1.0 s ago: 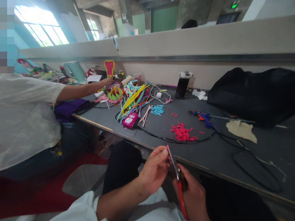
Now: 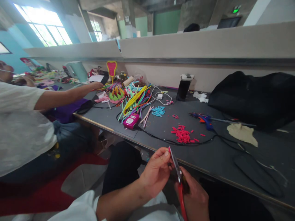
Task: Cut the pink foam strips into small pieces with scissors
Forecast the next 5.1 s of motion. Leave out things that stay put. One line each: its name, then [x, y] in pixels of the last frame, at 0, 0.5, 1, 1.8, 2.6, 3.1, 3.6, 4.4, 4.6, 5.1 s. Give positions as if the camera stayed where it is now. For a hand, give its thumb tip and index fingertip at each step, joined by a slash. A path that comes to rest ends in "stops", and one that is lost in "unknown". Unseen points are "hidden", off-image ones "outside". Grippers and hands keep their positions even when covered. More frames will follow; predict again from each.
red-handled scissors: [180, 179] [185, 182] [186, 183] [180, 181] [197, 177] [185, 178] [184, 177] [176, 179] [171, 181] [173, 183]
small pink strip piece: [169, 149] [171, 160] [173, 127] hidden hidden hidden hidden hidden hidden hidden
small pink strip piece: hidden hidden hidden hidden [194, 132] [179, 145] [178, 146] [167, 149] [160, 151] [159, 158]
left hand: [169, 153]/[170, 155] [171, 162]/[168, 165] [171, 127]/[171, 128] [189, 121]/[190, 122] [194, 134]/[195, 135] [180, 148]/[178, 150] [178, 149]/[176, 151] [167, 152]/[166, 153] [160, 154]/[159, 155] [159, 162]/[159, 163]
right hand: [180, 180]/[179, 168] [178, 177]/[180, 168] [177, 177]/[179, 168] [175, 178]/[175, 169] [189, 173]/[192, 164] [182, 174]/[185, 164] [181, 175]/[183, 166] [179, 181]/[175, 168] [172, 181]/[169, 171] [169, 180]/[170, 170]

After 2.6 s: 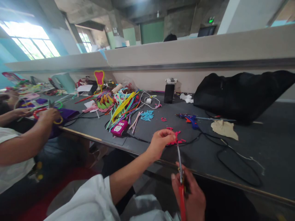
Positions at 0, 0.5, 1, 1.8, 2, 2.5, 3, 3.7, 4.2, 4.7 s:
red-handled scissors: [182, 179] [172, 182] [171, 182] [164, 185] [159, 188] [161, 189] [162, 186] [163, 190] [162, 185] [162, 184]
small pink strip piece: [176, 134] [160, 149] [159, 150] [150, 154] [144, 157] [143, 165] [146, 172] [151, 183] [146, 156] [146, 157]
left hand: [176, 136]/[177, 137] [160, 153]/[160, 154] [159, 153]/[158, 155] [150, 157]/[149, 159] [144, 160]/[143, 162] [143, 169]/[143, 171] [151, 190]/[153, 194] [152, 185]/[149, 186] [146, 159]/[146, 161] [146, 160]/[145, 162]
right hand: [174, 177]/[177, 166] [168, 179]/[172, 168] [168, 180]/[170, 170] [166, 186]/[163, 174] [160, 188]/[157, 177] [156, 187]/[158, 176] [156, 185]/[157, 174] [157, 187]/[156, 175] [162, 185]/[160, 171] [163, 186]/[161, 173]

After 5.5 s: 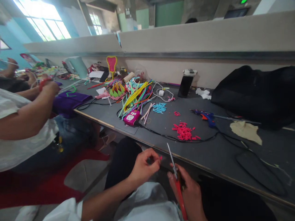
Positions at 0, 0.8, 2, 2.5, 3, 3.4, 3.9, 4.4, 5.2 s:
small pink strip piece: [161, 158] hidden [164, 146] [165, 147] [163, 148] [164, 151] [165, 156] [167, 161] [170, 145]
left hand: [160, 161]/[158, 163] [165, 179]/[165, 182] [166, 150]/[165, 151] [166, 151]/[165, 152] [164, 152]/[162, 154] [164, 174]/[165, 177] [164, 180]/[166, 182] [167, 165]/[165, 166] [171, 148]/[168, 150]

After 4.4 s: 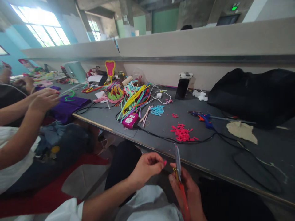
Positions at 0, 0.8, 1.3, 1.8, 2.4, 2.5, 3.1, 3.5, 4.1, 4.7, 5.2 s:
red-handled scissors: [180, 180] [176, 177] [176, 178] [176, 179] [177, 178] [176, 178] [174, 182] [169, 184] [167, 191] [184, 179] [186, 171]
small pink strip piece: [165, 163] [168, 147] [168, 148] [167, 148] [164, 143] [164, 141] [175, 114] [178, 114] hidden hidden hidden
small pink strip piece: hidden hidden hidden hidden hidden hidden hidden hidden hidden [173, 129] [175, 138]
left hand: [166, 167]/[163, 168] [168, 150]/[166, 152] [169, 150]/[167, 152] [169, 150]/[166, 153] [164, 146]/[162, 147] [163, 143]/[163, 144] [173, 116]/[174, 116] [176, 114]/[178, 114] [192, 129]/[192, 129] [174, 129]/[173, 130] [176, 140]/[175, 141]
right hand: [171, 176]/[172, 166] [175, 178]/[175, 167] [176, 179]/[174, 168] [176, 181]/[173, 170] [172, 178]/[172, 171] [171, 178]/[171, 172] [172, 183]/[170, 178] [170, 190]/[166, 181] [173, 198]/[165, 187] [181, 179]/[181, 167] [184, 169]/[185, 159]

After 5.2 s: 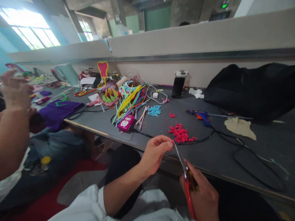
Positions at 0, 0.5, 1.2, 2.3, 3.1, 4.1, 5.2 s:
red-handled scissors: [186, 176] [185, 174] [185, 176] [177, 186] [186, 180] [184, 179] [189, 183]
small pink strip piece: [173, 142] [173, 142] [171, 143] hidden [170, 145] [178, 149] [177, 162]
left hand: [174, 144]/[173, 145] [174, 145]/[173, 145] [171, 146]/[171, 148] [169, 188]/[171, 189] [171, 147]/[170, 150] [179, 152]/[178, 154] [176, 164]/[173, 165]
right hand: [184, 174]/[185, 163] [184, 175]/[183, 162] [183, 174]/[184, 165] [180, 187]/[172, 171] [183, 178]/[184, 166] [183, 182]/[181, 168] [183, 179]/[183, 169]

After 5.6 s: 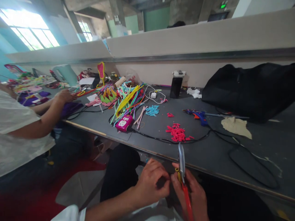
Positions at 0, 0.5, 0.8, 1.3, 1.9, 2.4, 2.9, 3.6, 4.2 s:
red-handled scissors: [183, 180] [179, 180] [179, 182] [176, 178] [177, 179] [178, 179] [180, 181] [180, 182] [179, 187]
small pink strip piece: hidden hidden hidden [164, 145] [168, 148] [169, 148] [166, 161] hidden hidden
left hand: [168, 180]/[169, 183] [169, 181]/[167, 183] [169, 183]/[165, 183] [164, 148]/[162, 150] [170, 151]/[167, 153] [170, 151]/[168, 153] [164, 164]/[164, 166] [166, 184]/[166, 186] [167, 188]/[164, 188]
right hand: [175, 176]/[175, 166] [174, 177]/[173, 166] [173, 178]/[172, 168] [174, 178]/[176, 167] [174, 179]/[176, 167] [175, 180]/[174, 169] [174, 179]/[175, 168] [173, 178]/[172, 167] [171, 180]/[168, 170]

